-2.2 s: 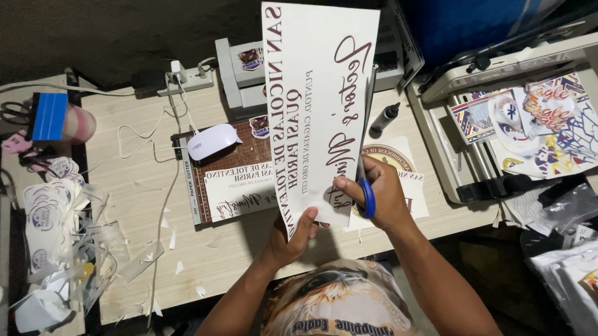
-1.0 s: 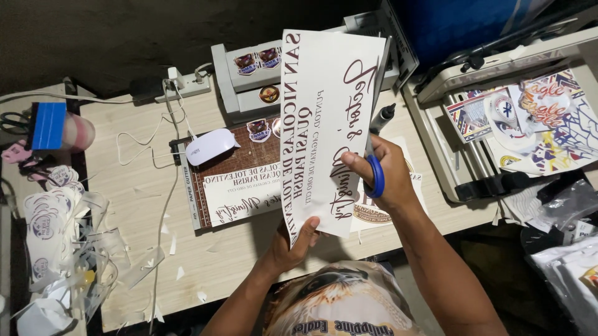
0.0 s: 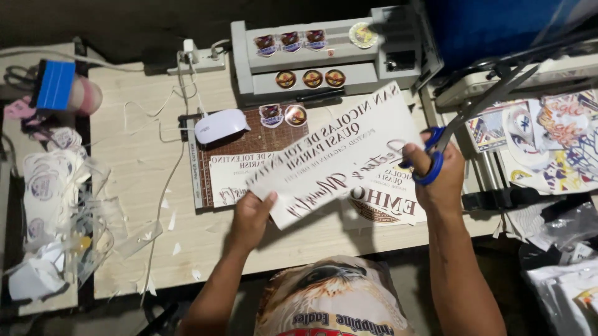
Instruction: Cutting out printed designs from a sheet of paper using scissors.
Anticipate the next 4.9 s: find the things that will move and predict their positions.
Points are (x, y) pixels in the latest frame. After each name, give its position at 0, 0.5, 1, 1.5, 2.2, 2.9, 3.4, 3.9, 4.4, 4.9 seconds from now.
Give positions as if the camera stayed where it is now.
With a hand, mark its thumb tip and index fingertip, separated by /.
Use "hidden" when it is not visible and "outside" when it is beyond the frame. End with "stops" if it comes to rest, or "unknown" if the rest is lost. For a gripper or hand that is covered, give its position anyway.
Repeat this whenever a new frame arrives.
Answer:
blue-handled scissors: (446, 135) (375, 171) (386, 189) (390, 200) (387, 205) (389, 203) (396, 204) (395, 161) (394, 139) (369, 150)
Lector's Ministry printed sheet: (332, 157) (270, 175) (258, 173) stops
EMHOC printed sheet: (386, 190) (386, 190) (386, 190) (386, 190) (386, 190) (389, 185) (371, 173) (352, 160) (348, 144) (302, 100)
left hand: (277, 198)/(281, 196) (229, 183)/(228, 179) (222, 177)/(206, 166) (349, 188)/(355, 179) (357, 162)/(348, 151) (357, 155)/(354, 158) (334, 158)/(338, 157) (291, 189)/(294, 183) (307, 220)/(322, 189) (296, 174)/(306, 175)
right hand: (413, 147)/(420, 139) (359, 187)/(363, 184) (374, 198)/(378, 201) (375, 210)/(378, 213) (373, 217)/(377, 219) (373, 215)/(378, 218) (379, 209)/(378, 213) (372, 170)/(370, 166) (367, 154)/(369, 146) (351, 172)/(354, 165)

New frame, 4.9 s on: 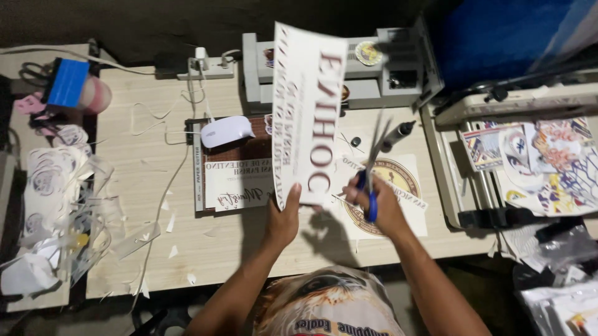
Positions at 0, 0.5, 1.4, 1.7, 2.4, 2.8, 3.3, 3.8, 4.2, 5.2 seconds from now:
blue-handled scissors: (370, 168) (339, 200) (341, 197) (348, 195) (353, 192) (358, 191) (364, 187) (369, 182) (372, 179) (379, 170)
EMHOC printed sheet: (308, 117) (298, 80) (303, 82) (319, 83) (322, 92) (329, 96) (331, 100) (338, 106) (338, 108) (343, 122)
left hand: (299, 187)/(307, 189) (301, 160)/(305, 155) (304, 159)/(310, 154) (312, 163)/(322, 174) (321, 174)/(329, 186) (321, 180)/(327, 190) (328, 189)/(330, 201) (327, 196)/(329, 209) (329, 198)/(334, 203) (330, 207)/(332, 219)
right hand: (352, 189)/(355, 182) (324, 231)/(328, 223) (328, 221)/(331, 224) (331, 221)/(336, 222) (336, 215)/(339, 220) (337, 214)/(342, 217) (340, 204)/(340, 201) (344, 200)/(346, 197) (346, 193)/(344, 184) (352, 182)/(350, 176)

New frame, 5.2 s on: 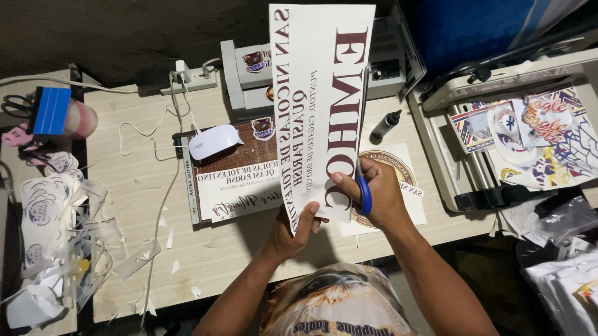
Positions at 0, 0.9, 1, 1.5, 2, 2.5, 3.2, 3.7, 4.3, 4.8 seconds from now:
blue-handled scissors: (360, 161) (366, 150) (368, 146) (370, 142) (395, 125) (392, 131) (381, 185) (376, 196) (382, 222) (385, 212)
EMHOC printed sheet: (320, 117) (328, 129) (332, 133) (331, 140) (337, 142) (338, 144) (250, 194) stops
left hand: (317, 203)/(321, 214) (319, 214)/(323, 218) (318, 215)/(324, 219) (317, 220)/(325, 222) (313, 223)/(320, 213) (299, 215)/(307, 205) (194, 195)/(193, 184) (249, 177)/(246, 164) (346, 171)/(336, 162) (344, 164)/(344, 166)
right hand: (335, 176)/(333, 170) (341, 163)/(339, 156) (342, 161)/(340, 153) (347, 155)/(344, 150) (362, 152)/(369, 146) (361, 157)/(369, 153) (368, 193)/(374, 194) (365, 208)/(373, 208) (372, 233)/(378, 235) (371, 226)/(380, 228)

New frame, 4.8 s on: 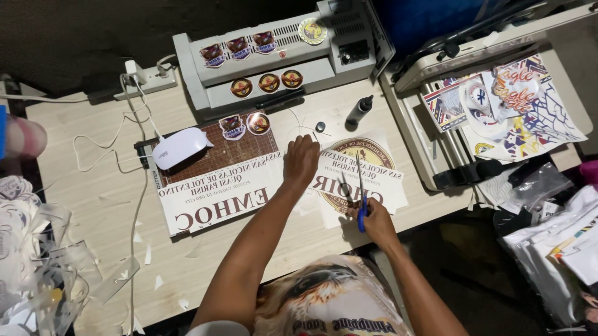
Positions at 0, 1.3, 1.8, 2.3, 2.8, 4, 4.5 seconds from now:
blue-handled scissors: (361, 194) (360, 195) (357, 189) (367, 186) (371, 161) (356, 115) (336, 124)
CHOIR printed sheet: (353, 178) (352, 182) (353, 178) (345, 177) (297, 169) (255, 164) (185, 136)
left hand: (314, 151)/(315, 153) (321, 159)/(313, 155) (321, 154)/(316, 157) (324, 158)/(326, 154) (243, 180)/(247, 175) (274, 202)/(285, 197) (259, 195)/(288, 200)
right hand: (349, 210)/(358, 211) (348, 209)/(355, 209) (345, 205)/(353, 203) (352, 198)/(359, 201) (359, 171)/(347, 173) (331, 140)/(340, 145) (316, 155)/(319, 144)

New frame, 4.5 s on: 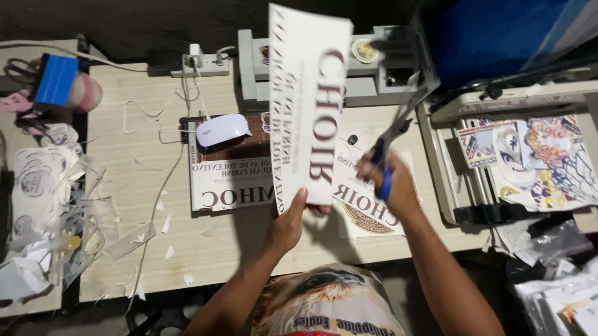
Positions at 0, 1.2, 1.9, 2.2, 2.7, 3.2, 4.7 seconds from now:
blue-handled scissors: (388, 142) (335, 202) (336, 199) (339, 196) (342, 190) (344, 187) (358, 179)
CHOIR printed sheet: (307, 110) (290, 79) (294, 77) (306, 83) (308, 89) (307, 93) (317, 106)
left hand: (302, 191)/(324, 203) (306, 165)/(320, 164) (308, 162)/(323, 169) (313, 169)/(323, 182) (316, 176)/(325, 187) (316, 179)/(323, 187) (321, 200)/(327, 208)
right hand: (364, 166)/(366, 157) (320, 230)/(323, 224) (322, 222)/(326, 226) (323, 222)/(328, 223) (326, 215)/(326, 214) (325, 215)/(330, 216) (335, 198)/(334, 191)

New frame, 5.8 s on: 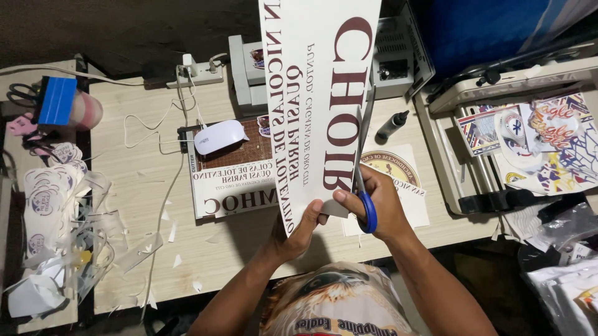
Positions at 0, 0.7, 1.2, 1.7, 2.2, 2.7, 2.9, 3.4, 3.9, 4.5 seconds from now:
blue-handled scissors: (359, 168) (361, 170) (362, 171) (359, 170) (364, 165) (366, 162) (365, 161) (373, 155) (382, 147) (383, 147)
CHOIR printed sheet: (317, 109) (319, 106) (321, 108) (317, 109) (320, 112) (324, 113) (323, 114) (335, 127) (345, 137) (345, 143)
left hand: (319, 202)/(325, 212) (319, 203)/(326, 210) (323, 206)/(329, 205) (321, 205)/(329, 207) (320, 209)/(326, 202) (324, 211)/(329, 208) (322, 212)/(326, 211) (324, 220)/(327, 225) (327, 226)/(330, 229) (324, 229)/(329, 233)
right hand: (337, 193)/(332, 178) (337, 196)/(335, 179) (337, 193)/(333, 183) (335, 191)/(333, 186) (337, 189)/(336, 178) (338, 180)/(336, 173) (338, 182)/(337, 173) (345, 171)/(341, 159) (356, 164)/(351, 148) (356, 161)/(352, 152)

